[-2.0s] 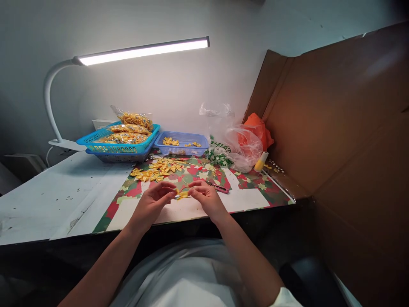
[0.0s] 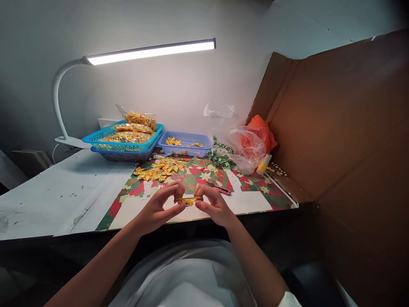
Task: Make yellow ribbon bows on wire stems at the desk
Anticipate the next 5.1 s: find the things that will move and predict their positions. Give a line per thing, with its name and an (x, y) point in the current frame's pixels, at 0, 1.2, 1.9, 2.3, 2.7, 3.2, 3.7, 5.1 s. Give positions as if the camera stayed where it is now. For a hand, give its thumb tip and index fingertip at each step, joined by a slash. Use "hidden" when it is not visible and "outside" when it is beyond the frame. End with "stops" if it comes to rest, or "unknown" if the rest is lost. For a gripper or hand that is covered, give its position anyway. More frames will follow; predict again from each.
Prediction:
yellow ribbon bow with bell and loop: (188, 201) (191, 188) (189, 188) (190, 186) (189, 189) (189, 188) (190, 142) hidden
left hand: (185, 202)/(175, 206) (188, 190)/(181, 193) (186, 189)/(186, 185) (187, 191)/(185, 190) (185, 190)/(184, 192) (185, 190)/(183, 188) (190, 135)/(189, 135) (191, 169)/(197, 168)
right hand: (197, 201)/(202, 205) (194, 192)/(198, 193) (193, 195)/(200, 197) (193, 191)/(195, 195) (193, 193)/(195, 199) (193, 194)/(190, 187) (202, 189)/(200, 188) (195, 168)/(193, 171)

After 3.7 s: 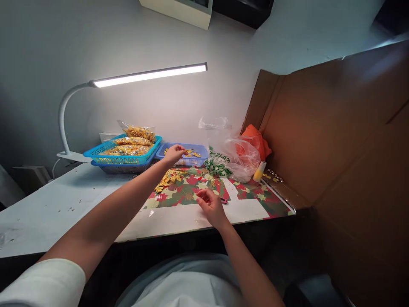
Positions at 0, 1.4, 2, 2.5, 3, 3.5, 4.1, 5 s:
thin gold wire: hidden hidden hidden hidden hidden (183, 181) (196, 176) (194, 175)
left hand: (187, 146)/(186, 146) (188, 179)/(195, 178) unknown
right hand: (198, 199)/(197, 198) (193, 178)/(191, 181) (194, 151)/(192, 154) (195, 163)/(193, 164) (181, 190)/(184, 187) (185, 182)/(186, 185) (213, 167)/(210, 171) (206, 168)/(204, 171)

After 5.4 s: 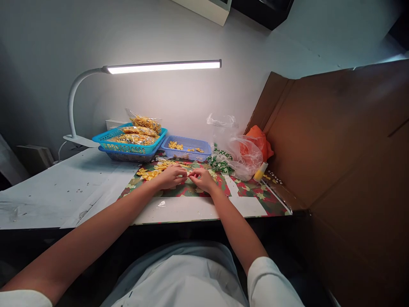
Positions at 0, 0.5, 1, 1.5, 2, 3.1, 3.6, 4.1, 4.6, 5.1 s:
thin gold wire: (188, 174) (188, 174) (190, 173) (190, 172) (202, 170) (189, 175) (195, 172) (199, 167) (192, 169) (192, 169)
left hand: (188, 178)/(183, 183) (188, 178)/(183, 183) (188, 178)/(184, 183) (188, 178)/(183, 183) (187, 178)/(183, 182) (190, 179)/(188, 180) (188, 174)/(187, 175) (190, 173)/(189, 173) stops
right hand: (190, 177)/(188, 180) (190, 177)/(190, 180) (193, 176)/(192, 179) (197, 171)/(195, 174) (218, 164)/(216, 172) (189, 179)/(188, 180) (200, 174)/(202, 177) (210, 163)/(207, 166) (196, 167)/(196, 169) (196, 166)/(201, 169)

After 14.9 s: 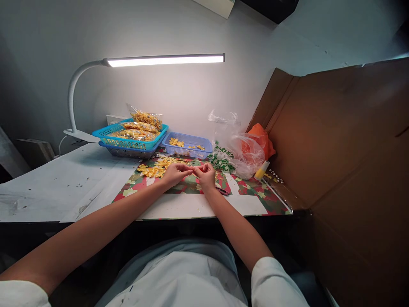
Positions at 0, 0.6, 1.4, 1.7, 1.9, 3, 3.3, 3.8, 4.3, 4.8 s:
left hand: (195, 171)/(193, 172) (195, 172)/(193, 172) (194, 172)/(193, 173) (195, 172)/(193, 172) (194, 172)/(193, 173) (192, 173)/(192, 175) (193, 172)/(191, 175) (192, 171)/(190, 173) (187, 167)/(186, 173) (181, 170)/(183, 170)
right hand: (193, 166)/(204, 171) (193, 166)/(205, 171) (194, 168)/(205, 171) (194, 168)/(205, 171) (194, 167)/(205, 171) (193, 168)/(204, 172) (190, 167)/(200, 172) (191, 169)/(195, 169) (194, 174)/(195, 175) (198, 174)/(196, 174)

